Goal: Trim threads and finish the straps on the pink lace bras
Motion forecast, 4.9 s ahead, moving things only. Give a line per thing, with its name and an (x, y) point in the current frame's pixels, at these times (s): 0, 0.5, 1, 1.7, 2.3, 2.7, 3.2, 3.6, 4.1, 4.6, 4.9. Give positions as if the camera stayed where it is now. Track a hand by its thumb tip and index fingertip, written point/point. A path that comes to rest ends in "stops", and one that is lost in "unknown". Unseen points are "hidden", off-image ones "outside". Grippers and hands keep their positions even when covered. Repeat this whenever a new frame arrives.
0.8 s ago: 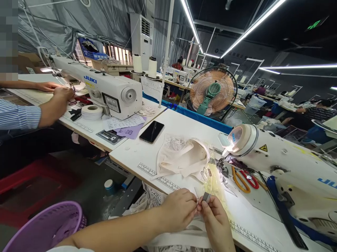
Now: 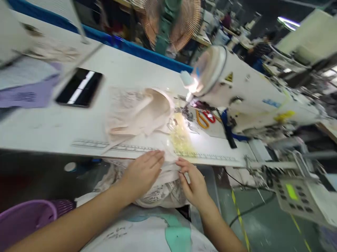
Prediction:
pale pink lace bra: (163, 181) (170, 180) (166, 180) (171, 178) (165, 171) (162, 176) (162, 176) (155, 183) (166, 180) (166, 174) (167, 173)
small flat grey blade: hidden hidden hidden (196, 151) (181, 163) hidden hidden hidden (183, 151) (185, 154) (180, 160)
left hand: (163, 169)/(167, 161) (164, 174)/(164, 164) (157, 172)/(161, 162) (150, 171)/(159, 160) (151, 165)/(158, 158) (154, 167)/(160, 157) (155, 167)/(161, 158) (152, 168)/(161, 158) (160, 175)/(160, 160) (157, 169)/(159, 155) (157, 171)/(159, 155)
right hand: (184, 177)/(181, 178) (186, 168)/(184, 170) (192, 186)/(192, 189) (196, 157)/(204, 163) (180, 166)/(176, 166) (176, 178)/(172, 179) (172, 186)/(172, 189) (167, 195)/(168, 198) (185, 156)/(193, 159) (187, 157)/(186, 160) (183, 160)/(181, 161)

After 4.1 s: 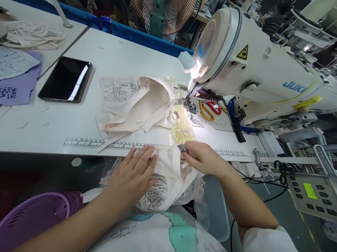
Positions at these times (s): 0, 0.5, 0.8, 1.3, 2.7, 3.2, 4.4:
pale pink lace bra: (164, 181) (163, 174) (164, 173) (163, 171) (168, 166) (170, 166) (180, 171)
small flat grey blade: (182, 148) (184, 150) (180, 157) (172, 169) (186, 153) (184, 158) (188, 153)
left hand: (157, 174)/(157, 158) (154, 169)/(156, 152) (154, 170)/(156, 153) (154, 168)/(156, 151) (154, 168)/(157, 151) (158, 172)/(158, 151) (170, 164)/(178, 160)
right hand: (185, 153)/(194, 156) (187, 153)/(186, 157) (182, 158)/(180, 159) (178, 169)/(177, 172) (189, 158)/(188, 161) (189, 161)/(186, 161) (193, 157)/(190, 159)

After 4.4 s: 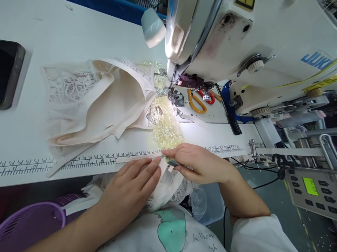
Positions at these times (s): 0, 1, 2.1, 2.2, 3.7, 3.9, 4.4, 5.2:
pale pink lace bra: (163, 188) (160, 197) (146, 211) (146, 211) (143, 214) (145, 214) (148, 209) (155, 202)
small flat grey blade: (173, 162) (172, 164) (130, 157) (131, 155) (126, 163) hidden hidden hidden
left hand: (151, 180)/(162, 171) (151, 193)/(147, 169) (140, 193)/(145, 174) (139, 193)/(145, 173) (134, 194)/(141, 174) (133, 196)/(142, 174) (132, 196)/(143, 175) (138, 190)/(145, 172)
right hand: (179, 168)/(175, 171) (178, 170)/(176, 175) (135, 163)/(141, 165) (135, 161)/(143, 162) (134, 165)/(126, 158) (134, 165)/(127, 158) (148, 161)/(144, 157) (162, 158)/(154, 154)

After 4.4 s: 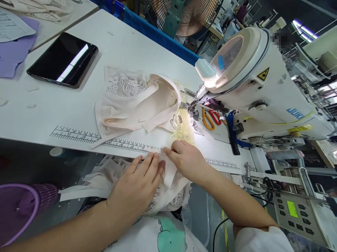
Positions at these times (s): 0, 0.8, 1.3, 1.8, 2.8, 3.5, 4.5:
pale pink lace bra: (166, 193) (172, 189) (172, 187) (174, 187) (181, 182) (178, 186) (165, 198)
left hand: (155, 178)/(163, 164) (160, 175)/(166, 163) (164, 171)/(168, 157) (166, 170)/(170, 156) (169, 165)/(179, 155) (169, 168)/(179, 158) (161, 179)/(172, 168)
right hand: (171, 153)/(165, 150) (181, 154)/(173, 150) (170, 153)/(167, 152) (188, 149)/(181, 149) (188, 147)/(192, 155) (189, 154)/(189, 156) (169, 155)/(169, 159)

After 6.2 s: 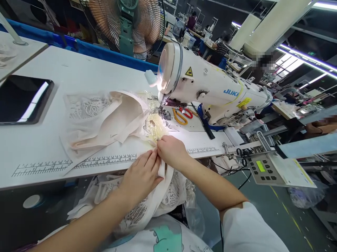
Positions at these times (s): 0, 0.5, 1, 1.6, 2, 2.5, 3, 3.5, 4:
pale pink lace bra: (147, 204) (145, 201) (143, 199) (139, 198) (111, 168) (103, 116) (106, 106) (109, 103) (109, 103)
small flat grey blade: (174, 136) (183, 132) (192, 128) (193, 125) stops
left hand: (160, 175)/(160, 157) (156, 174)/(159, 160) (139, 174)/(138, 177) (119, 197)/(113, 187) (92, 126)/(87, 126) (156, 128)/(157, 128) (153, 123)/(156, 118) stops
right hand: (160, 146)/(161, 150) (178, 133)/(176, 136) (194, 131)/(190, 123) (146, 153)/(148, 152) (165, 127)/(166, 129) (161, 123)/(160, 121) (159, 132)/(157, 130) (164, 137)/(161, 132) (161, 141)/(157, 135)

